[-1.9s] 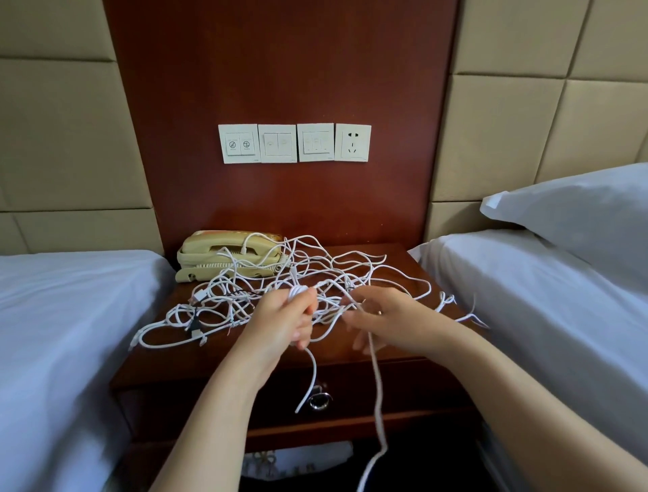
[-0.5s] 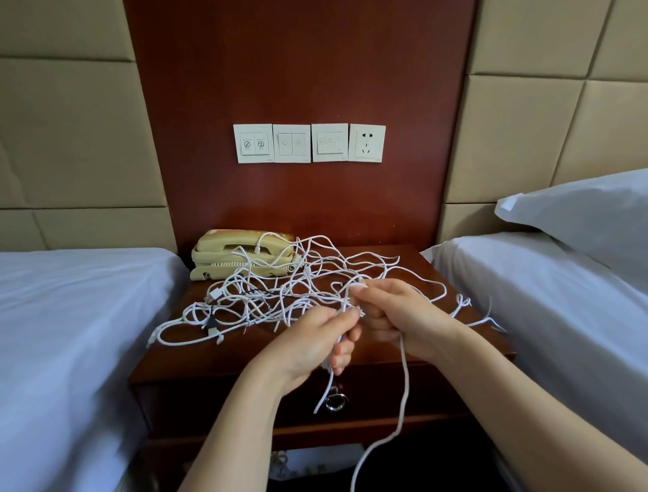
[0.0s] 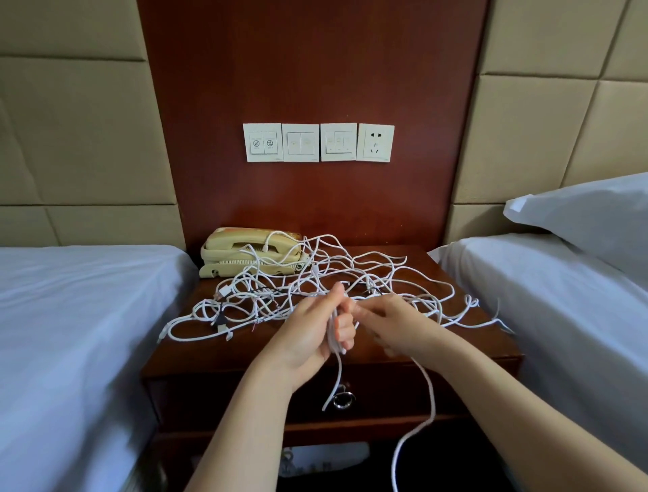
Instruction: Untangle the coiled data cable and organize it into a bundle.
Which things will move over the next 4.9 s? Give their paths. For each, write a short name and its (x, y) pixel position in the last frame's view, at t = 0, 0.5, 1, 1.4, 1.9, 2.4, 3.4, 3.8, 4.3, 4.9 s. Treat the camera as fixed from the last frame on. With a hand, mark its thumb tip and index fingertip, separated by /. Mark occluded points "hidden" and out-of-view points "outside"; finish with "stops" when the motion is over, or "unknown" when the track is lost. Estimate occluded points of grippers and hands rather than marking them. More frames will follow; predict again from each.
white data cable: (335, 327) (317, 322) (346, 338) (361, 314) (343, 313) (344, 323) (351, 315) (348, 326) (352, 294) (332, 300)
left hand: (346, 282)/(352, 310) (308, 278)/(327, 293) (335, 270)/(386, 336) (371, 301)/(364, 330) (338, 290)/(331, 308) (338, 300)/(339, 327) (341, 286)/(359, 301) (330, 300)/(356, 313) (332, 267)/(348, 288) (296, 263)/(310, 300)
right hand: (346, 305)/(346, 331) (328, 348)/(330, 371) (340, 311)/(363, 319) (364, 285)/(377, 302) (352, 304)/(354, 336) (344, 297)/(343, 314) (352, 276)/(359, 301) (336, 294)/(355, 314) (362, 264)/(376, 302) (350, 265)/(368, 301)

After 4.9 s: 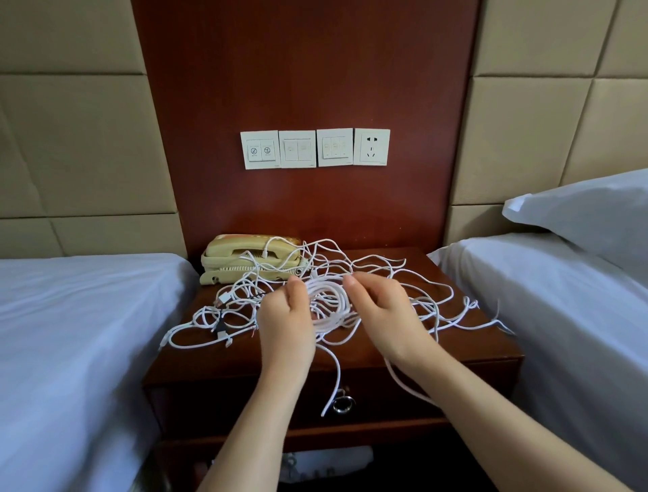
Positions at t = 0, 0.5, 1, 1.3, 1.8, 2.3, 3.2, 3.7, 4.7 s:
white data cable: (327, 305) (309, 301) (330, 320) (353, 328) (317, 300) (318, 314) (302, 308) (332, 308) (351, 303)
left hand: (291, 270)/(306, 305) (271, 269)/(294, 299) (309, 280)/(313, 316) (338, 290)/(334, 328) (290, 273)/(308, 305) (307, 288)/(304, 323) (267, 291)/(278, 318) (310, 277)/(321, 312) (340, 297)/(354, 305)
right hand: (345, 270)/(362, 306) (317, 325)/(324, 343) (320, 306)/(338, 322) (344, 291)/(369, 315) (320, 321)/(336, 344) (309, 331)/(320, 342) (311, 351)/(318, 360) (332, 294)/(343, 298) (357, 295)/(359, 302)

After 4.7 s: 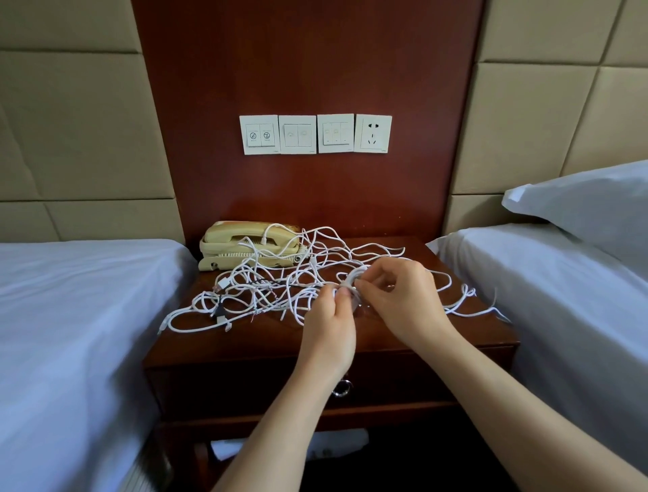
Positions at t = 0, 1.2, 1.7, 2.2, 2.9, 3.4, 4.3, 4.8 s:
white data cable: (351, 288) (350, 284) (347, 289) (348, 283) (345, 283) (345, 288) (374, 369) (388, 383)
left hand: (340, 282)/(354, 291) (339, 277)/(353, 287) (342, 283)/(352, 288) (344, 278)/(360, 275) (344, 279)/(352, 274) (341, 283)/(355, 281) (298, 365)/(315, 366) (333, 391)/(335, 403)
right hand: (358, 280)/(360, 287) (354, 279)/(347, 282) (348, 281)/(346, 291) (354, 276)/(355, 280) (357, 282)/(350, 275) (346, 285)/(347, 262) (375, 345)/(370, 348) (380, 355)/(377, 354)

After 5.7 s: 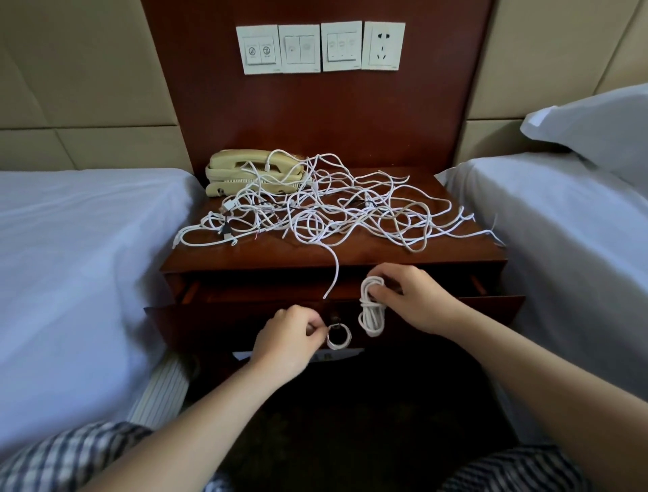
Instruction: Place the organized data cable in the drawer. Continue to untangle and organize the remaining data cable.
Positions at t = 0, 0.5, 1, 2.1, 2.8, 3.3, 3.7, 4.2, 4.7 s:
white data cable: (372, 306) (382, 373) (325, 383) (185, 376) (182, 377) hidden hidden hidden hidden
wooden drawer with ring pull: (337, 315) (338, 343) (335, 328) stops
white data cable: hidden hidden hidden hidden hidden (314, 208) (310, 184) (295, 149) (319, 161)
left hand: (329, 325)/(331, 334) (308, 372)/(300, 379) (288, 386)/(280, 400) (195, 350)/(189, 342) (272, 234)/(277, 245) (293, 211)/(286, 201) (266, 165)/(280, 171) (262, 140)/(276, 144) (294, 164)/(295, 181)
right hand: (366, 284)/(361, 286) (367, 339)/(369, 353) (316, 345)/(321, 359) (206, 355)/(206, 358) (325, 234)/(315, 238) (323, 203)/(327, 209) (339, 199)/(341, 203) (319, 161)/(329, 132) (337, 154)/(339, 165)

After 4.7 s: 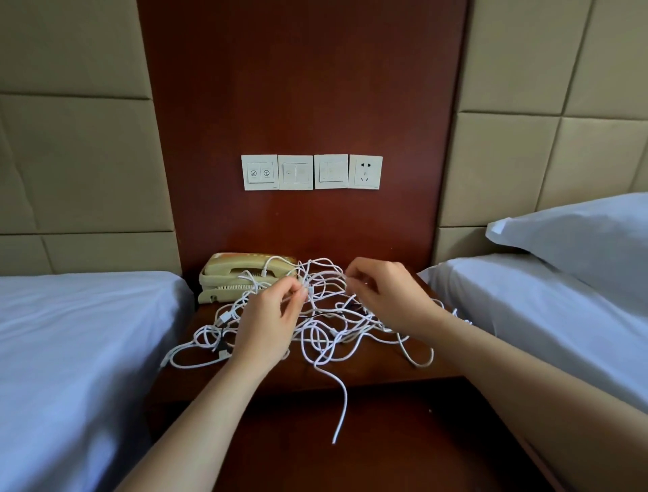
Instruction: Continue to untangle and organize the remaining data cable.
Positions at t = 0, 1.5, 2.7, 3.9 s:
white data cable: (329, 284) (370, 346) (350, 380) (368, 341)
left hand: (305, 287)/(305, 303) (347, 339)/(349, 365) (317, 307)/(325, 335) (355, 326)/(356, 360)
right hand: (347, 277)/(348, 287) (374, 328)/(366, 310) (334, 373)/(335, 389) (354, 327)/(357, 356)

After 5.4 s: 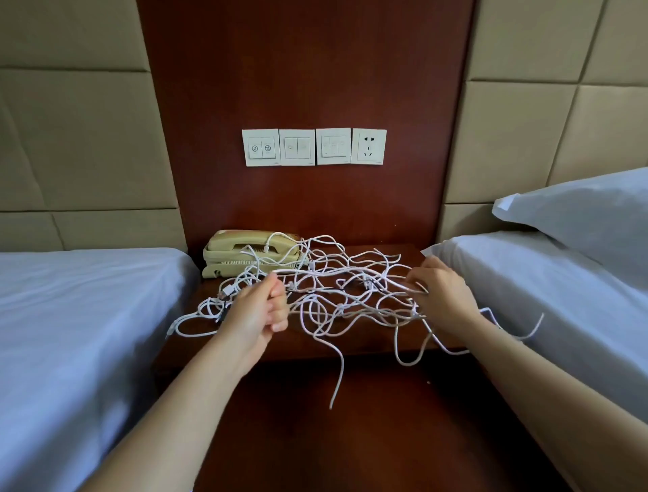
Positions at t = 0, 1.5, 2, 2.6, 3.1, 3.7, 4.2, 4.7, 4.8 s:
white data cable: (342, 273) (318, 256) (315, 280) (315, 322) (336, 328) (325, 318) (313, 325) (345, 335) (344, 336)
left hand: (275, 271)/(273, 294) (289, 268)/(291, 298) (284, 267)/(283, 297) (306, 277)/(319, 294) (329, 281)/(351, 334) (330, 279)/(330, 302) (305, 278)/(318, 303) (348, 289)/(359, 339) (350, 294)/(355, 341)
right hand: (405, 286)/(408, 287) (328, 260)/(325, 236) (336, 288)/(344, 300) (322, 337)/(323, 344) (332, 299)/(346, 310) (338, 327)/(345, 346) (319, 332)/(325, 348) (346, 292)/(367, 313) (349, 291)/(372, 317)

